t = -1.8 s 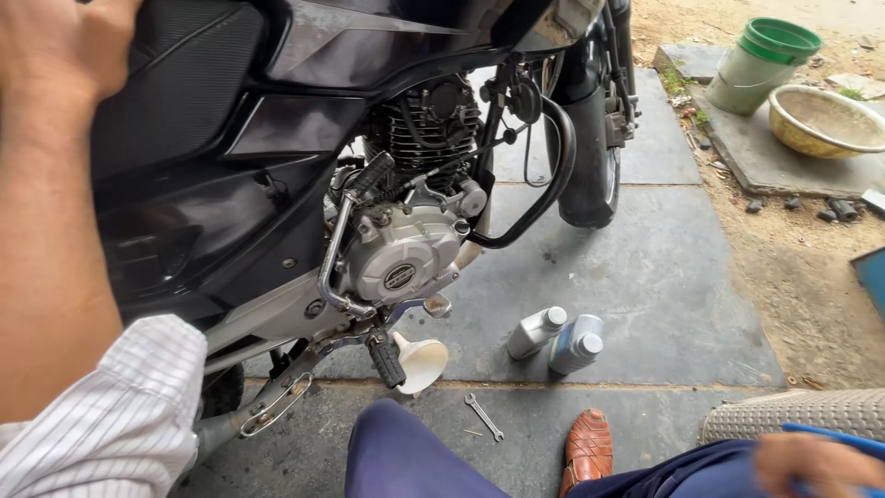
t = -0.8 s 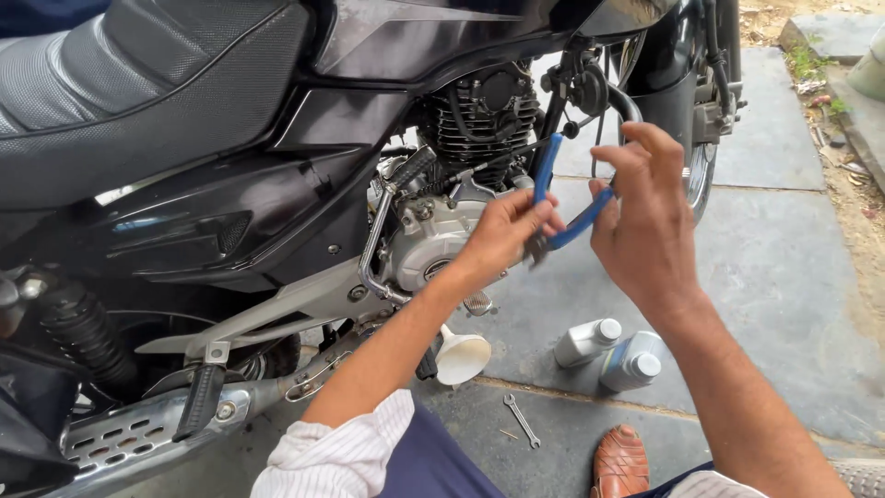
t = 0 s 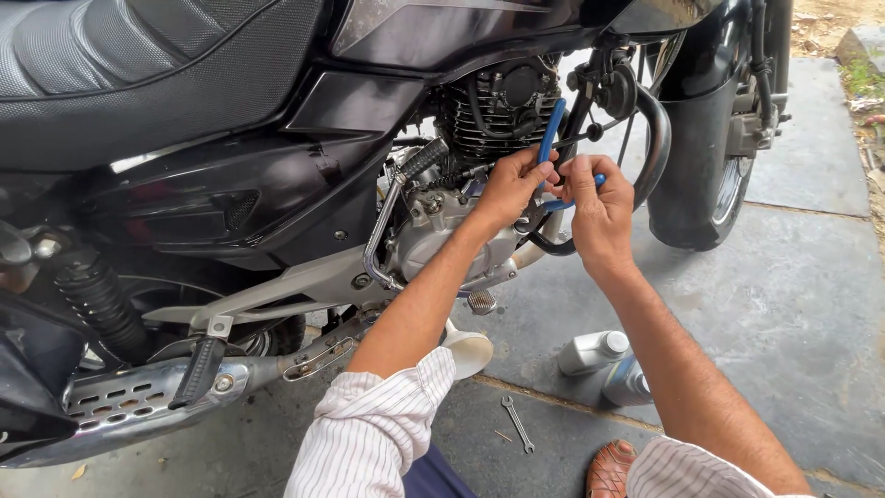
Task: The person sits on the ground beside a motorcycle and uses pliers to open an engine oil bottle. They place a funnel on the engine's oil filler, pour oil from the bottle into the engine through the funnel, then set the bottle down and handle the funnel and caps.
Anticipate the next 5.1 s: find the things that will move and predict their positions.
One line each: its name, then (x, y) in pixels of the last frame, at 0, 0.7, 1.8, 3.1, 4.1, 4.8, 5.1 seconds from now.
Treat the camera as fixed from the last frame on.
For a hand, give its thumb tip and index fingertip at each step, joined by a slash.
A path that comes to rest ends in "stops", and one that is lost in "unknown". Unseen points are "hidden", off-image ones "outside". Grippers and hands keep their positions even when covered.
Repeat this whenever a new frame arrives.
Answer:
blue-handled pliers: (552, 173) (557, 173) (547, 170) (518, 414) (510, 409) stops
left hand: (550, 166)/(557, 160) (555, 178)/(566, 165) (589, 189)/(559, 172) (533, 433)/(524, 435) (528, 429)/(515, 427) stops
right hand: (578, 160)/(562, 173) (565, 138)/(569, 115) (547, 132)/(552, 135) (519, 220)/(513, 220) (530, 230)/(519, 225) (522, 225)/(525, 214) (514, 223)/(518, 212)

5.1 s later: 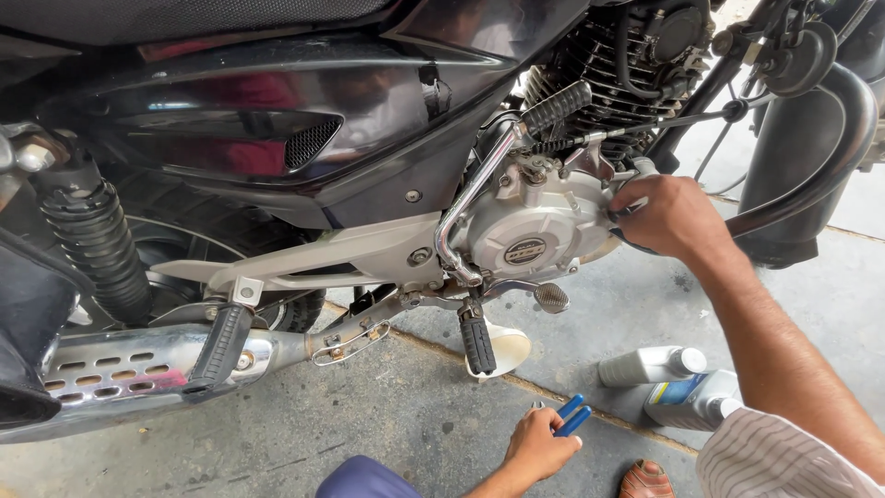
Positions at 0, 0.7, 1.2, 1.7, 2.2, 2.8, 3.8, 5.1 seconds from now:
blue-handled pliers: (567, 419) (561, 424) (548, 460) (531, 469) (542, 461) stops
black oil filler cap with dipstick: (617, 214) (617, 211) (629, 209) (567, 398) (553, 407) stops
grey oil bottle with blue label: (690, 403) (690, 403) (690, 403) (690, 403) (690, 403) (689, 392) (595, 443) (601, 412)
grey bottle cap: (726, 409) (726, 409) (726, 409) (726, 409) (726, 409) (710, 398) (612, 399) (599, 395)
left hand: (576, 443)/(559, 436) (565, 449)/(552, 438) (538, 485)/(532, 461) (549, 497)/(541, 465) (565, 368)/(559, 361) (619, 409)/(610, 391) (587, 454)/(611, 413) (577, 431)/(595, 393)
right hand: (617, 212)/(621, 201) (616, 219)/(615, 201) (631, 217)/(625, 202) (565, 420)/(572, 418) (608, 391)/(623, 414) (687, 384)/(717, 398) (609, 416)/(605, 399) (598, 416)/(600, 392)

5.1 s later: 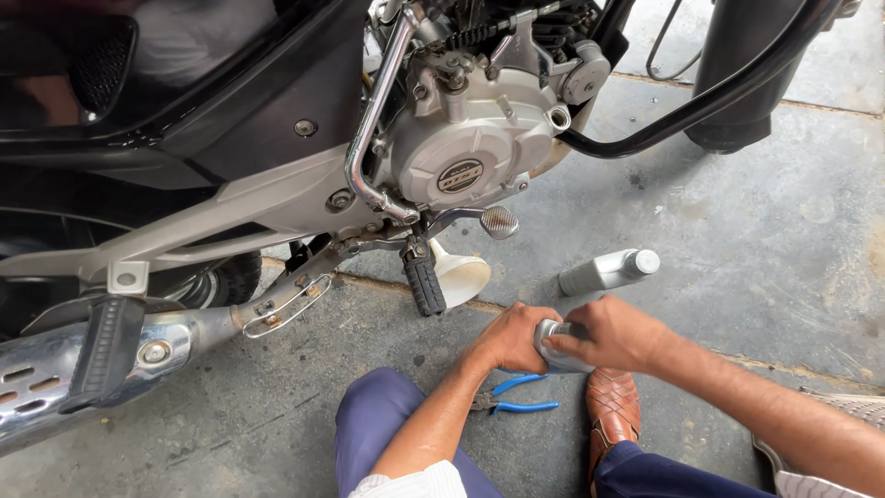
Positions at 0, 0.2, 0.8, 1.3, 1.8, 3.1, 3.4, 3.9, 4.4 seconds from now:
blue-handled pliers: (509, 398) (509, 398) (509, 398) (509, 398) (509, 398) (509, 405) (463, 419) (493, 423) (490, 455)
grey oil bottle with blue label: (561, 350) (561, 353) (557, 325) (544, 304) (538, 301) stops
grey bottle cap: (564, 332) (569, 342) (620, 340) hidden hidden (576, 339) stops
small white inner cap: hidden hidden (552, 322) (531, 303) (527, 303) (544, 339) stops
white plastic funnel: (460, 278) (460, 278) (460, 278) (460, 278) (460, 278) (470, 355) (550, 379) (614, 60) (623, 69)
left hand: (544, 371)/(560, 330) (542, 367)/(560, 331) (546, 352)/(559, 310) (546, 327)/(540, 287) (545, 325)/(535, 286) (437, 316)/(431, 313) (504, 323)/(507, 323) (543, 50)/(557, 1) (569, 40)/(562, 9)
right hand: (560, 355)/(562, 329) (570, 362)/(559, 330) (614, 353)/(613, 328) (538, 326)/(548, 289) (538, 326)/(532, 302) (541, 427)/(544, 405) (531, 455)/(519, 417) (509, 437)/(506, 430) (513, 445)/(517, 441)

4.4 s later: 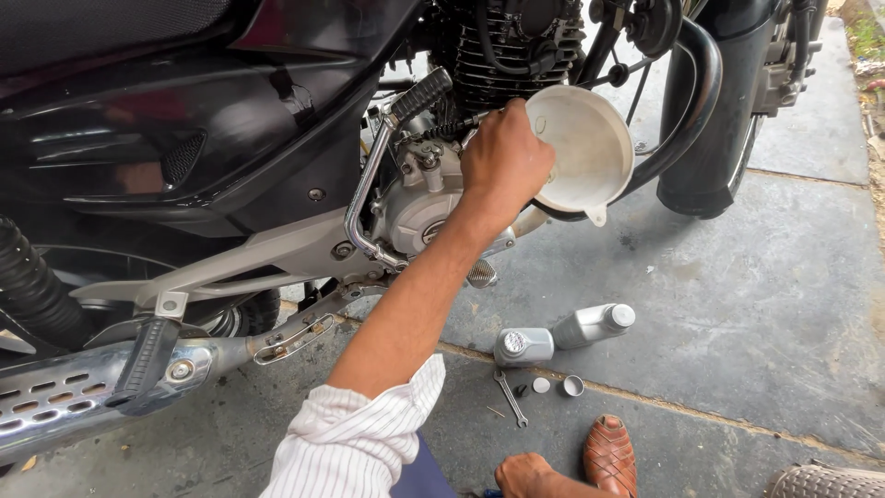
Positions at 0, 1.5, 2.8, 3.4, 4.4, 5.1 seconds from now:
blue-handled pliers: (487, 494) (588, 308) (542, 466) (526, 476) stops
grey oil bottle with blue label: (524, 346) (520, 331) (519, 311) (520, 309) (520, 312) (538, 318)
left hand: (526, 133)/(522, 110) (510, 352)/(517, 309) (521, 336)/(503, 304) (510, 332)/(501, 305) (520, 341)/(503, 305) (538, 343)/(520, 307)
right hand: (509, 484)/(514, 481) (535, 314)/(548, 304) (537, 467)/(536, 464) (498, 320)/(517, 316) (514, 330)/(518, 324) (563, 373)/(598, 294)

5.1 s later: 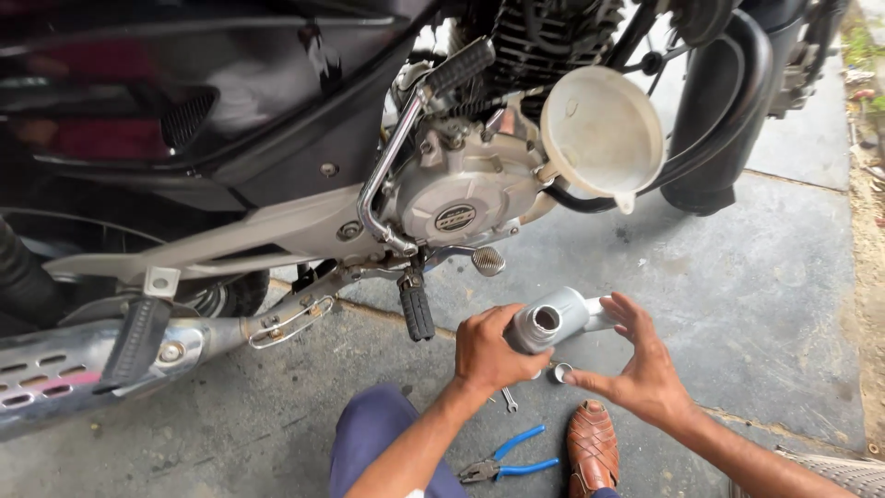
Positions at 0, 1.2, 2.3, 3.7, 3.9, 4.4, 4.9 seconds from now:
grey oil bottle with blue label: (550, 321) (758, 193) (778, 173) (774, 166) (778, 163) (773, 163) (782, 161)
white plastic funnel: (602, 134) (590, 146) stops
left hand: (547, 345)/(530, 307) (559, 189)/(557, 146) (556, 164)/(551, 142) stops
right hand: (570, 376)/(609, 298) (731, 272)/(843, 147) (766, 243)/(876, 129) (789, 239)/(876, 149) (792, 229)/outside (786, 228)/(879, 156) (811, 227)/outside

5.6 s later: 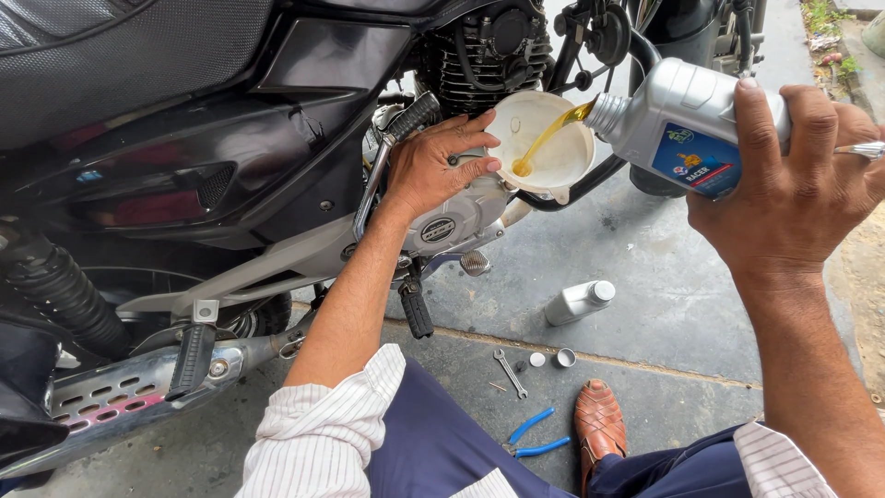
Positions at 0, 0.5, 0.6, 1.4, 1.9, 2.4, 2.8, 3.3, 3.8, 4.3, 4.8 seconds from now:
grey oil bottle with blue label: (687, 131) (692, 135) (691, 135) (694, 132) (695, 132) (697, 123) (690, 121) (691, 115) (683, 115) (657, 120) (653, 112)
right hand: (738, 183)/(756, 130) (756, 182)/(751, 132) (757, 180)/(751, 131) (756, 179)/(749, 130) (755, 176)/(740, 131) (756, 167)/(742, 125) (752, 163)/(729, 126) (750, 158)/(730, 120) (737, 147)/(717, 112) (693, 134)/(661, 107) (678, 127)/(656, 94)

